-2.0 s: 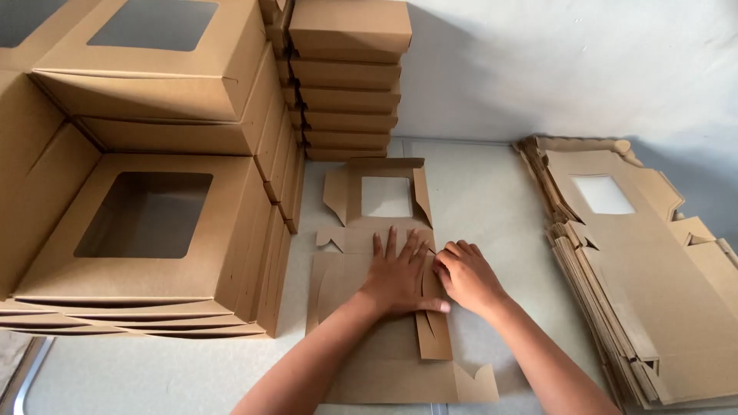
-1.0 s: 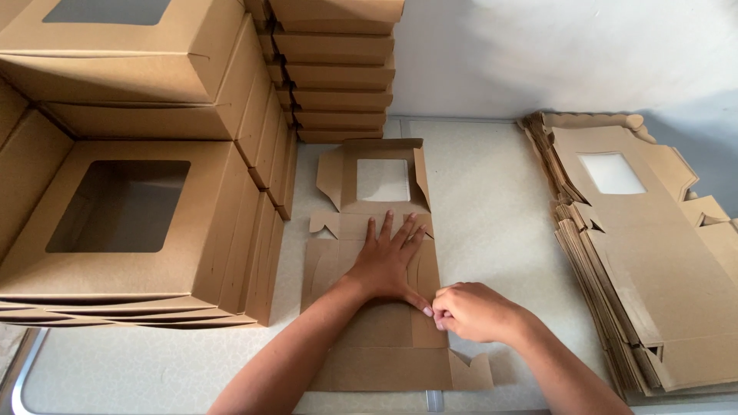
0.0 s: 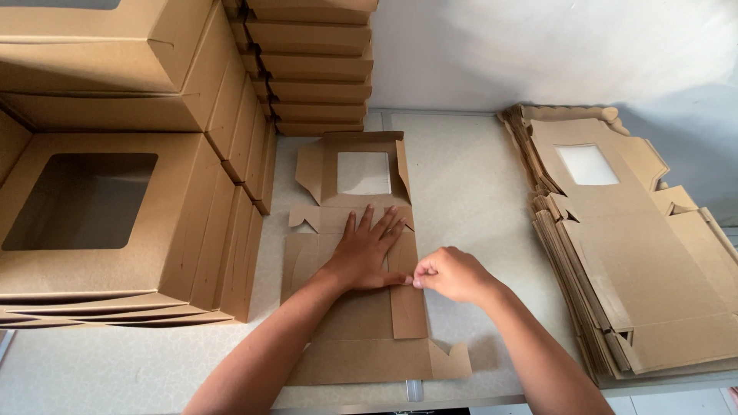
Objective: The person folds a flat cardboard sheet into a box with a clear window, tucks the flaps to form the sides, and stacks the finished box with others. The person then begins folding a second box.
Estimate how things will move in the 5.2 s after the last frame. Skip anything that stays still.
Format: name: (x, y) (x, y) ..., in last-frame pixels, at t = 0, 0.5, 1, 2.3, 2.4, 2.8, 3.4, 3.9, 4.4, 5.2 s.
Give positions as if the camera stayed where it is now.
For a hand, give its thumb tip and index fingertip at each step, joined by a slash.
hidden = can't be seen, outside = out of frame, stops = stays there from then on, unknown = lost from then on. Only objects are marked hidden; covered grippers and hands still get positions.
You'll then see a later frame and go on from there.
left hand: (411, 283)/(404, 223) (413, 282)/(402, 224) (413, 278)/(400, 234) (407, 360)/(404, 269) stops
right hand: (418, 283)/(421, 288) (421, 245)/(421, 244) (399, 319)/(437, 343) (409, 351)/(410, 345) (410, 350)/(410, 345) (419, 354)/(424, 353) (432, 358)/(436, 367) (433, 373)/(439, 381) (434, 351)/(436, 359) (429, 349)/(433, 356)

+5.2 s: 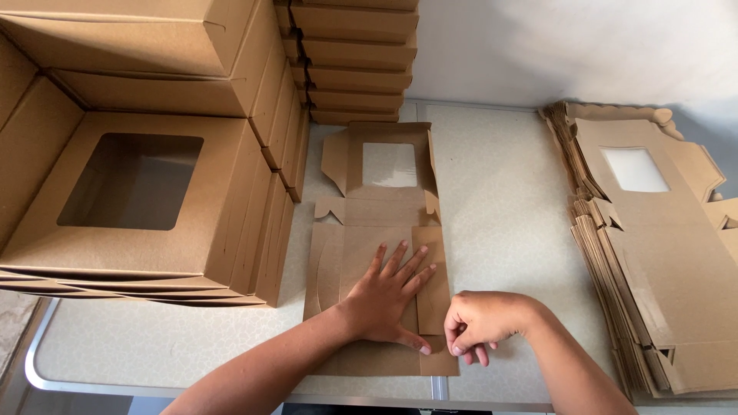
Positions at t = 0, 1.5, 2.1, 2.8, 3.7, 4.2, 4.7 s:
left hand: (428, 355)/(434, 266) (428, 356)/(428, 266) (377, 220)/(329, 180) (379, 213)/(358, 182) (368, 170)/(356, 146) (371, 158)/(358, 134) (378, 176)/(358, 166)
right hand: (457, 350)/(461, 358) (429, 164)/(430, 151) (388, 169)/(392, 154) (368, 189)/(365, 173) stops

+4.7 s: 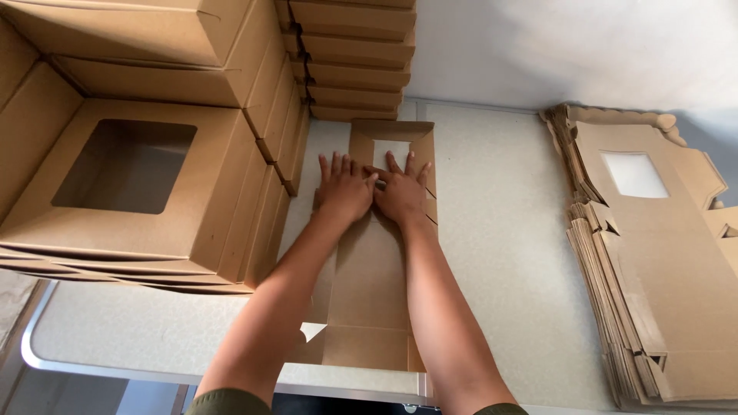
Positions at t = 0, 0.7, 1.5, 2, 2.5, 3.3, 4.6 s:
left hand: (376, 172)/(356, 162) (343, 205)/(336, 177) (352, 219)/(359, 186) (337, 218)/(337, 221) (343, 219)/(343, 221) (338, 201)/(341, 202) (352, 231)/(357, 228)
right hand: (369, 183)/(366, 170) (360, 181)/(365, 167) (359, 198)/(366, 168) stops

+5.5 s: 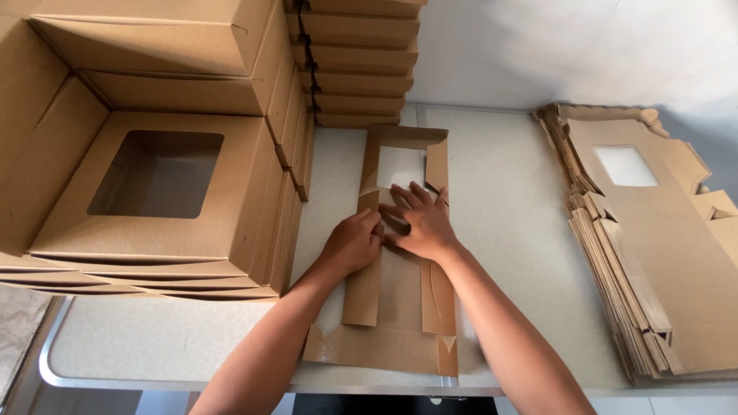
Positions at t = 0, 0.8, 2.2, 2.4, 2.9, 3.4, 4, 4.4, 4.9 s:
brown cardboard box blank with clear window: (400, 240) (404, 234) (405, 239) (407, 242) (404, 242) (409, 243) (414, 241) stops
left hand: (370, 236)/(373, 237) (360, 244)/(358, 244) (347, 314)/(356, 309) (339, 314)/(342, 318) (317, 337)/(320, 343) (384, 365)/(385, 352) (381, 358)/(362, 356) (360, 368)/(359, 359) (361, 356)/(356, 333)
right hand: (382, 238)/(381, 209) (381, 238)/(380, 204) (380, 237)/(381, 205) (395, 221)/(395, 192) (419, 320)/(439, 313) (392, 349)/(404, 325) (379, 356)/(392, 326) (381, 358)/(380, 326) (383, 352)/(382, 318)

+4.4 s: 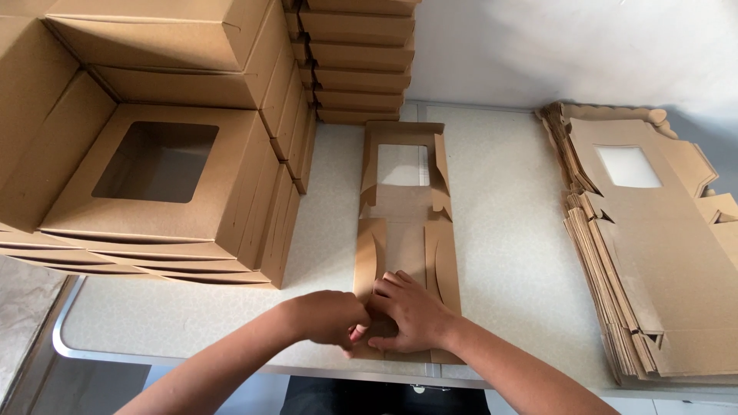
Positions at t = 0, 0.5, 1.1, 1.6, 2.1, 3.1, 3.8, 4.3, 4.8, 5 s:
left hand: (348, 354)/(348, 345) (350, 342)/(346, 321) (421, 266)/(414, 258) (442, 276)/(438, 252) (443, 284)/(445, 258) (382, 254)/(393, 259) (386, 246)/(383, 274) (370, 232)/(369, 262) (383, 237)/(387, 245) (383, 234)/(383, 246)
right hand: (368, 345)/(369, 315) (370, 339)/(372, 308) (440, 280)/(440, 294) (444, 354)/(463, 331) (441, 310)/(461, 313) (465, 275)/(463, 273) (352, 323)/(384, 322) (383, 302)/(394, 321) (371, 290)/(393, 306) (374, 290)/(393, 307)

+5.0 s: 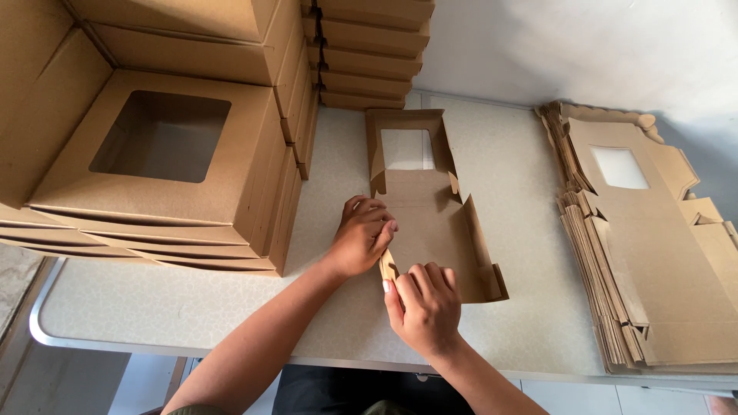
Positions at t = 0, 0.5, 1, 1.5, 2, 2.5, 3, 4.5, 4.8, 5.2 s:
brown cardboard box blank with clear window: (421, 214) (421, 215) (421, 213) (420, 215) (418, 214) (414, 215) (409, 214) (399, 213) (396, 215) (397, 222)
left hand: (393, 223)/(391, 235) (399, 228)/(390, 240) (403, 248)/(400, 256) (414, 267)/(391, 264) (398, 255)/(382, 261) (445, 315)/(428, 280) (429, 305)/(414, 269) (425, 306)/(441, 243) (407, 309)/(448, 290) (393, 317)/(439, 304)
right hand: (389, 280)/(406, 297) (396, 273)/(408, 289) (359, 303)/(399, 271) (453, 268)/(452, 254) (454, 251)/(454, 248) (444, 245)/(445, 244) (461, 212)/(448, 192) (445, 260)/(450, 258) (463, 207)/(455, 203) (450, 215)/(446, 191)

